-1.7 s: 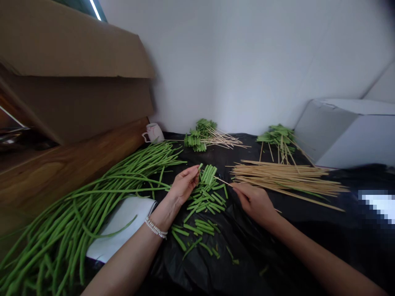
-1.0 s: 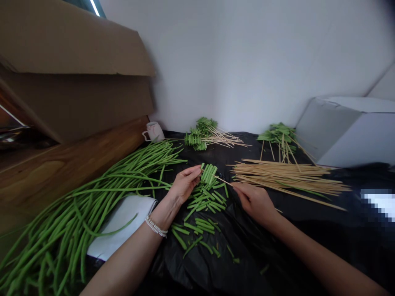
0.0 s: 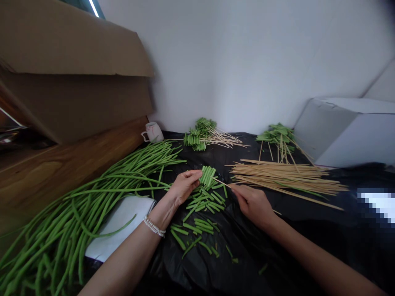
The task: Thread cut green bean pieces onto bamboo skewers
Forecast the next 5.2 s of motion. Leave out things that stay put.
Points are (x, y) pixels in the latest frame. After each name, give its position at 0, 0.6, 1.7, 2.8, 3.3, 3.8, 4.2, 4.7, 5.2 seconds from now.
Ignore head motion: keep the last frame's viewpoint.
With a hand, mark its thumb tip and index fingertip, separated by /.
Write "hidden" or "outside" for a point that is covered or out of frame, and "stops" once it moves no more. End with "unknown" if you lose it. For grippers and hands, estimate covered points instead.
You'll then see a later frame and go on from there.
bamboo skewer loaded with bean pieces: (225, 184) (229, 175) (227, 177) (224, 181) stops
cut green bean piece: (202, 173) (209, 163) (206, 166) (203, 171) (203, 171) (203, 172) (204, 173) hidden hidden
left hand: (204, 174)/(202, 173) (213, 184)/(216, 180) (213, 192)/(216, 192) (201, 171)/(200, 166) (201, 171)/(201, 167) (201, 172)/(200, 168) (202, 174)/(201, 171) (202, 171)/(202, 169) (203, 173)/(203, 172)
right hand: (235, 192)/(226, 189) (240, 185)/(232, 180) (238, 186)/(231, 182) (236, 190)/(229, 185) (236, 190)/(228, 186) stops

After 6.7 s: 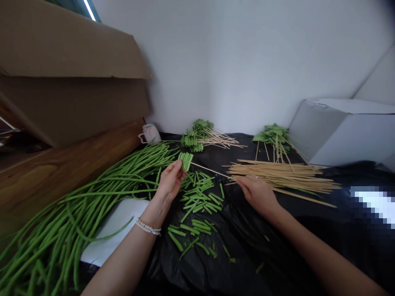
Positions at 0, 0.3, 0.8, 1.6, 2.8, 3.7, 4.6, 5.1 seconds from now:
bamboo skewer loaded with bean pieces: (209, 169) (208, 169) (261, 137) (278, 143) stops
cut green bean piece: (180, 159) (180, 153) (253, 106) hidden hidden hidden hidden hidden
left hand: (183, 162)/(180, 163) (189, 165)/(186, 165) (192, 167)/(192, 164) (214, 200)/(217, 196) (205, 176)/(207, 174) (209, 180)/(209, 177) (209, 180)/(207, 178) (206, 177)/(206, 174)
right hand: (239, 182)/(235, 182) (234, 186)/(232, 190) (263, 163)/(261, 159) (255, 172)/(253, 172) (241, 188)/(230, 180) (236, 191)/(227, 183) stops

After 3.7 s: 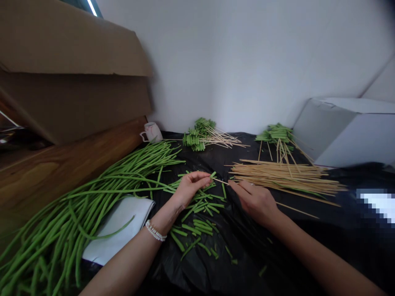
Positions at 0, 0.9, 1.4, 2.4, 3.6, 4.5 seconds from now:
cut green bean piece: (211, 177) (211, 177) (207, 174) (208, 176) (212, 180) (229, 175)
left hand: (211, 180)/(211, 177) (211, 180)/(209, 178) (208, 177)/(208, 174) (210, 180)/(208, 177) (215, 185)/(213, 183) (220, 198)/(218, 198)
right hand: (238, 191)/(229, 183) (236, 193)/(228, 184) (236, 190)/(229, 182) (238, 193)/(229, 186) (236, 195)/(227, 191) (241, 184)/(235, 179)

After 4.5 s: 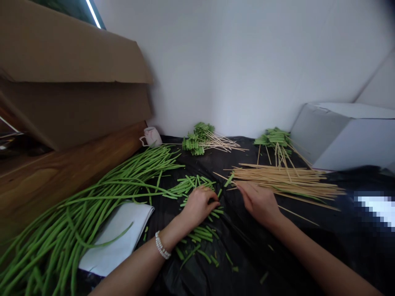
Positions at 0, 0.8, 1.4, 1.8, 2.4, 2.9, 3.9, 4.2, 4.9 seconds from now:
bamboo skewer: (260, 196) (260, 194) (256, 198) (255, 197) (256, 198) (255, 198) (252, 199) stops
cut green bean piece: (229, 180) (230, 179) (222, 184) stops
left hand: (219, 203)/(218, 203) (209, 183)/(207, 178) (205, 180)/(206, 175) stops

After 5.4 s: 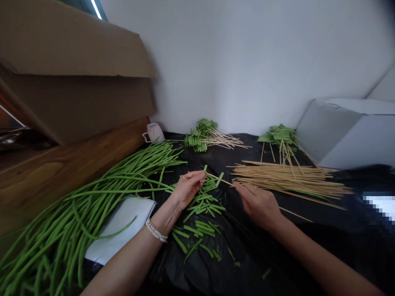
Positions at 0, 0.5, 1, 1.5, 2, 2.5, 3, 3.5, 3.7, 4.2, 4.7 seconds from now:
cut green bean piece: (204, 172) (207, 175) (219, 174) (217, 176) (215, 178) stops
left hand: (206, 174)/(205, 173) (211, 179)/(210, 179) (197, 168)/(199, 167) (184, 185)/(185, 183) (198, 173)/(197, 172) (203, 175)/(202, 173) (203, 175)/(201, 171) (202, 173)/(202, 171) (202, 172)/(202, 171) (202, 174)/(201, 172) (204, 176)/(202, 174)

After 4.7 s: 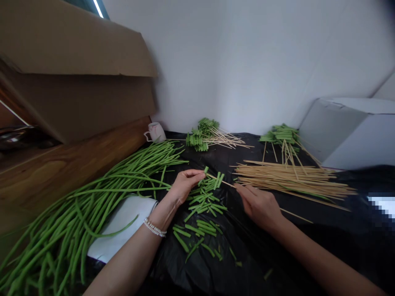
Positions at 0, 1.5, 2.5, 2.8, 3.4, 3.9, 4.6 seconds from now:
bamboo skewer: (253, 195) (251, 195) (251, 191) (251, 190) (253, 188) (253, 185) (250, 190)
cut green bean piece: (220, 181) (215, 180) (219, 174) (220, 174) (222, 171) (225, 167) (217, 175)
cut green bean piece: (217, 179) (212, 178) (216, 172) (217, 172) (219, 170) (221, 165) (214, 174)
cut green bean piece: (204, 173) (209, 176) (213, 171) (213, 171) (216, 169) (218, 165) (211, 173)
cut green bean piece: hidden hidden hidden hidden hidden (208, 183) (201, 168)
left hand: (206, 175)/(204, 173) (211, 178)/(209, 178) (204, 212)/(211, 193) (200, 185)/(208, 177) (222, 209)/(221, 205) (214, 183)/(213, 181) (201, 169)/(201, 166)
right hand: (243, 194)/(234, 186) (240, 194)/(232, 187) (243, 189)/(237, 182) (243, 189)/(237, 182) (245, 187)/(239, 180) (248, 186)/(240, 176) (245, 190)/(236, 182)

